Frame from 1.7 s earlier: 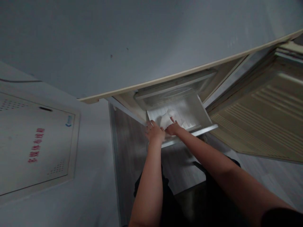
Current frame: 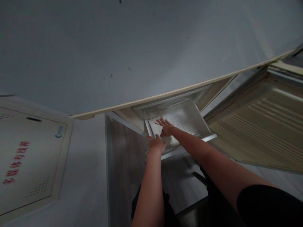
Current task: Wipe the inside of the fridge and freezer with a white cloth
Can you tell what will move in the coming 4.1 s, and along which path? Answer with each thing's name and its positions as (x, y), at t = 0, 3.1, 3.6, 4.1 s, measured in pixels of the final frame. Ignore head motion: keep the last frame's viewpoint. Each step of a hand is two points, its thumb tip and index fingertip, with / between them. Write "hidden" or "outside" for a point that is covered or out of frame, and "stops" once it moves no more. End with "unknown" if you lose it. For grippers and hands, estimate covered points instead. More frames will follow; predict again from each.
white cloth: (158, 128) (148, 126) (165, 147) hidden
left hand: (166, 141)/(156, 135) (155, 140)/(148, 131) (156, 139)/(148, 131) (160, 138)/(146, 131)
right hand: (161, 135)/(159, 127) (146, 120)/(144, 126) (154, 139)/(151, 143) unknown

